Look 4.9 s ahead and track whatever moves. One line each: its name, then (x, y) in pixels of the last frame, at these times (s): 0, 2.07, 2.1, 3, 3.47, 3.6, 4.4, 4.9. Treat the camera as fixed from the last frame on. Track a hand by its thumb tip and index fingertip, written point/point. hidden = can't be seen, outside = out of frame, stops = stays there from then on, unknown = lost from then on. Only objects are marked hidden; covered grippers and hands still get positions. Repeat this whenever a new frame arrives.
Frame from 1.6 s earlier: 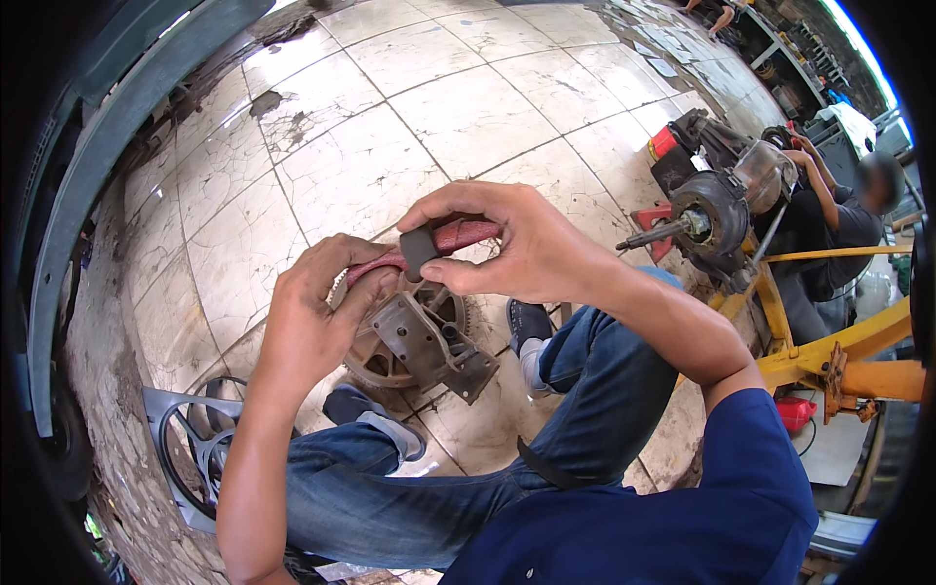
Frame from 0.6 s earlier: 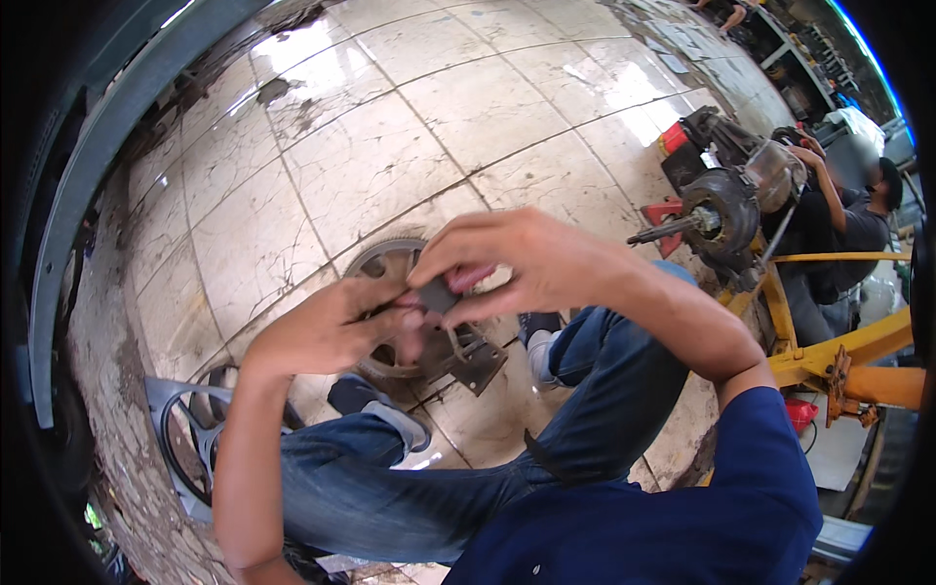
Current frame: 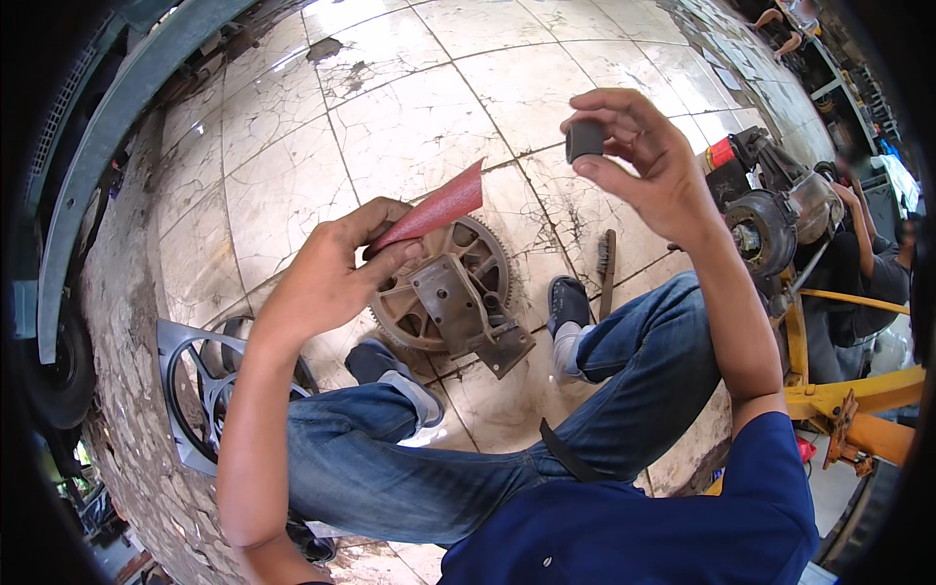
red sandpaper piece: (430, 212) (480, 186) (478, 184) (490, 209) (493, 246) (493, 249) stops
dark metal bushing: (585, 142) (589, 213) (590, 212) (601, 190) (591, 215) (588, 222) (586, 236) (581, 243)
left hand: (412, 245)/(417, 226) (435, 216)/(431, 197) (437, 217)/(430, 197) (435, 209)/(426, 152) (468, 217)/(469, 220) (470, 221)/(469, 219) (468, 243)/(474, 220) (450, 250)/(454, 229)
right hand: (576, 165)/(572, 114) (534, 221)/(522, 196) (535, 221)/(525, 197) (542, 193)/(534, 165) (538, 233)/(521, 214) (531, 241)/(509, 208) (541, 240)/(514, 215) (533, 247)/(503, 223)

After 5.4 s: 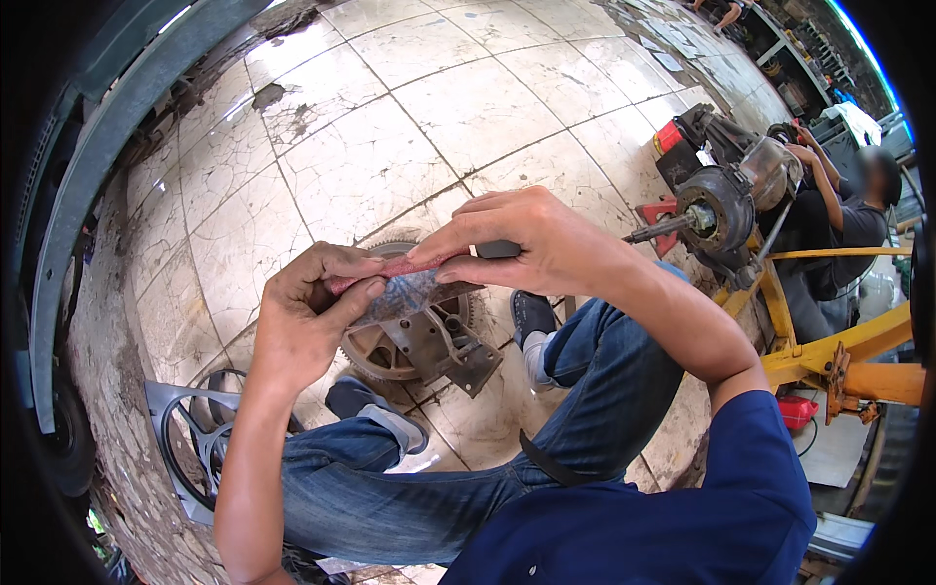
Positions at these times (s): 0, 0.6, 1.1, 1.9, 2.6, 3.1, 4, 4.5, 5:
red sandpaper piece: (402, 284) (409, 293) (411, 286) (414, 299) (412, 297) (410, 303) (414, 295) (412, 287) (409, 278)
dark metal bushing: (497, 249) (497, 266) (502, 261) hidden hidden hidden (497, 275) (497, 259) (494, 252)
left hand: (375, 288)/(373, 267) (381, 294)/(378, 267) (382, 284)/(381, 254) (378, 305)/(384, 275) (372, 288)/(378, 260) (378, 304)/(394, 283) (396, 303)/(404, 272) stops
right hand: (449, 285)/(416, 259) (444, 292)/(413, 269) (449, 273)/(418, 253) (467, 288)/(419, 282) (464, 286)/(419, 273) (466, 298)/(423, 287) (460, 293)/(425, 266) (452, 286)/(418, 257) (448, 283)/(420, 256)

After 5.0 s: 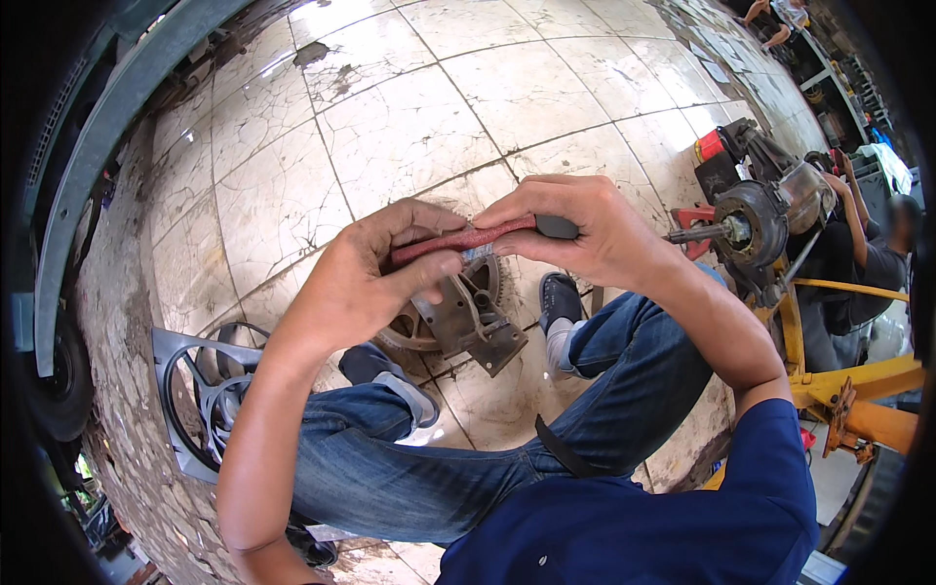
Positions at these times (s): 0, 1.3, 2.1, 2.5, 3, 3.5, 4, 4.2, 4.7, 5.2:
red sandpaper piece: (464, 241) (478, 241) (468, 218) (480, 224) (487, 227) (491, 229) (484, 229) (469, 233) (479, 240) (478, 245)
dark metal bushing: (556, 227) (536, 188) (543, 189) (545, 189) (535, 195) (535, 199) (533, 198) (533, 198) (526, 210) (521, 217)
left hand: (454, 265)/(456, 234) (474, 262)/(463, 256) (486, 245)/(464, 195) (492, 252)/(486, 179) (470, 254)/(483, 182) (471, 258)/(480, 198) (479, 251)/(480, 201) (474, 242)/(481, 201) (490, 258)/(482, 219) (483, 264)/(468, 220)
right hand: (504, 252)/(479, 220) (533, 164)/(494, 146) (540, 236)/(515, 153) (534, 240)/(518, 151) (524, 247)/(517, 156) (519, 250)/(514, 164) (512, 244)/(519, 170) (513, 245)/(522, 167) (515, 247)/(505, 178) (514, 246)/(502, 201)

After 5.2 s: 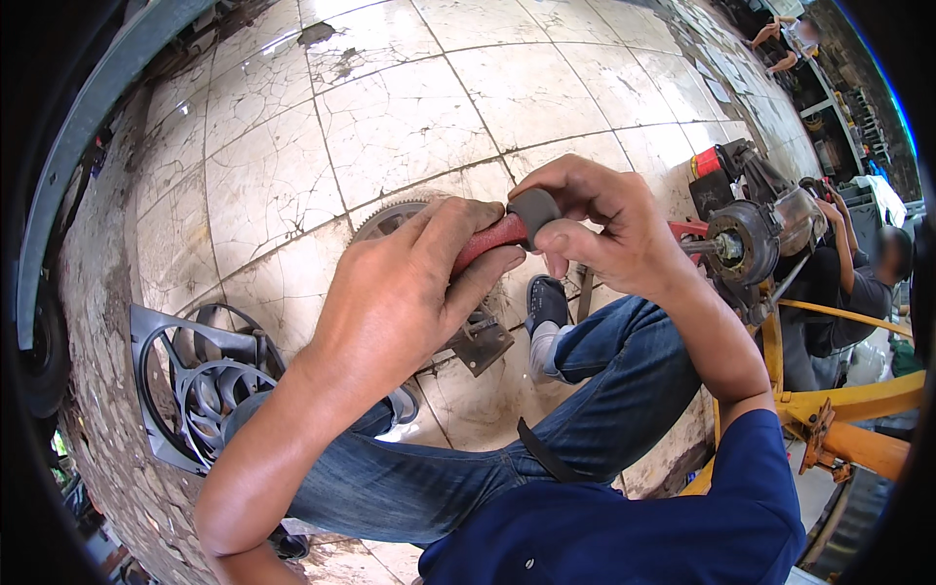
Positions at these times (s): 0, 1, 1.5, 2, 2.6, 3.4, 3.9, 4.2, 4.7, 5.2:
red sandpaper piece: (487, 241) (472, 247) (466, 243) (487, 249) (471, 231) (484, 238) (484, 245) (480, 254) (483, 245) (492, 231)
dark metal bushing: (534, 216) (519, 230) (511, 220) (516, 225) (508, 209) (523, 226) (526, 223) (531, 209) (542, 212) (541, 211)
left hand: (490, 262)/(479, 215) (490, 271)/(473, 257) (482, 280)/(466, 241) (495, 285)/(461, 260) (478, 259)/(447, 255) (498, 265)/(456, 266) (490, 271)/(479, 280) (487, 304)/(480, 237) (478, 280)/(465, 232) (481, 260)/(480, 213)
right hand: (525, 245)/(515, 199) (520, 275)/(501, 198) (514, 258)/(492, 189) (529, 265)/(512, 200) (537, 233)/(522, 183) (523, 264)/(495, 195) (525, 268)/(504, 194) (525, 242)/(522, 193) (529, 256)/(511, 182) (524, 259)/(514, 190)

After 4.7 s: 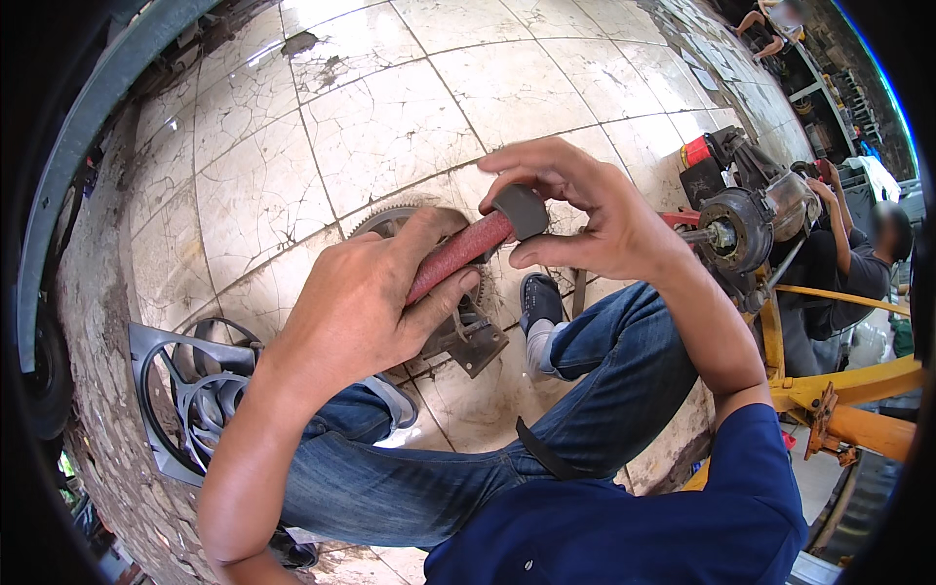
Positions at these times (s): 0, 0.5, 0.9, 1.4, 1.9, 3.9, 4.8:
red sandpaper piece: (464, 249) (470, 235) (453, 244) (455, 243) (459, 240) (479, 250) (470, 278)
dark metal bushing: (521, 212) (520, 212) (507, 224) (495, 224) (506, 228) (467, 257) (429, 290)
left hand: (460, 284)/(445, 236) (461, 264)/(457, 218) (460, 270)/(452, 226) (459, 258)/(449, 230) (467, 257)/(458, 233) (417, 224)/(421, 238) (357, 198)/(427, 196)
right hand: (510, 258)/(487, 184) (505, 260)/(491, 192) (497, 276)/(473, 195) (496, 274)/(476, 202) (491, 270)/(486, 190) (476, 296)/(469, 219) (449, 337)/(431, 261)

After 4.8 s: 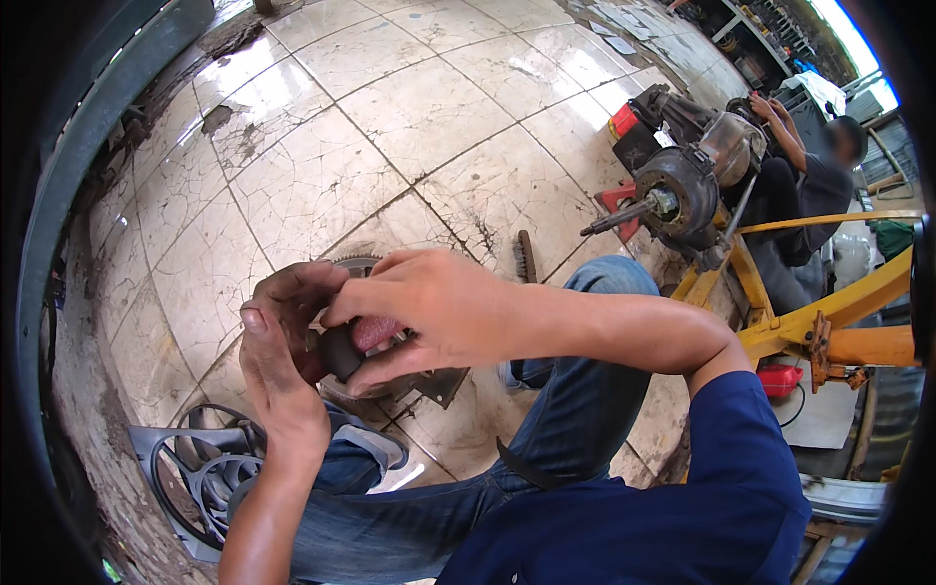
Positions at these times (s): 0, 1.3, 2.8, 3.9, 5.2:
red sandpaper piece: (361, 338) (359, 294) (354, 306) (353, 315) (358, 321)
dark metal bushing: (339, 352) (346, 300) (341, 313) (340, 322) (351, 326)
left hand: (234, 305)/(314, 268) (370, 335)/(335, 272) (351, 337)/(329, 284) (365, 347)/(337, 292) (362, 361)/(343, 312)
right hand: (370, 389)/(333, 327) (384, 300)/(374, 271) (387, 323)/(380, 296) (394, 327)/(378, 297) (396, 335)/(382, 309)

